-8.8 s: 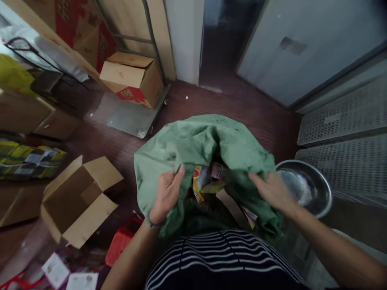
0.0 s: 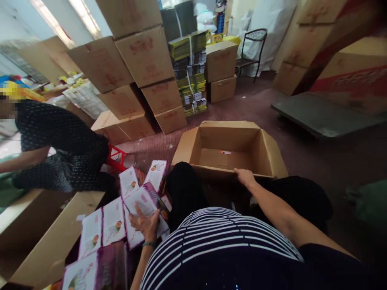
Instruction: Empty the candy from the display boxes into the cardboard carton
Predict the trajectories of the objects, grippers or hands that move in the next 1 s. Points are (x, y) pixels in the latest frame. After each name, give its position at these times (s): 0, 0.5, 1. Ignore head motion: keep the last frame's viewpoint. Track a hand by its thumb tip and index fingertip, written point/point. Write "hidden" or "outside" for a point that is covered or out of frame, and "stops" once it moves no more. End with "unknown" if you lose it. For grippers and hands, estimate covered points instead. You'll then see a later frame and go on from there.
pink candy display box: (144, 205) (169, 190) (201, 170)
right hand: (240, 175)/(236, 172) (248, 180)/(241, 180) (222, 172)/(218, 171)

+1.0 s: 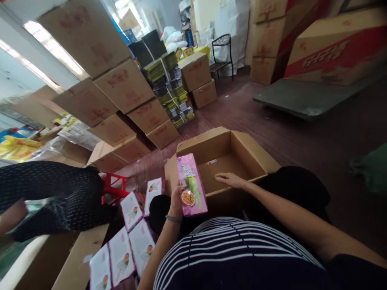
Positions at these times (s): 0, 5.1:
open brown cardboard carton: (221, 163) (227, 151)
pink candy display box: (191, 185) (212, 157)
left hand: (184, 185)/(185, 177) (197, 155)/(195, 161)
right hand: (216, 180)/(214, 178) (225, 148)/(225, 153)

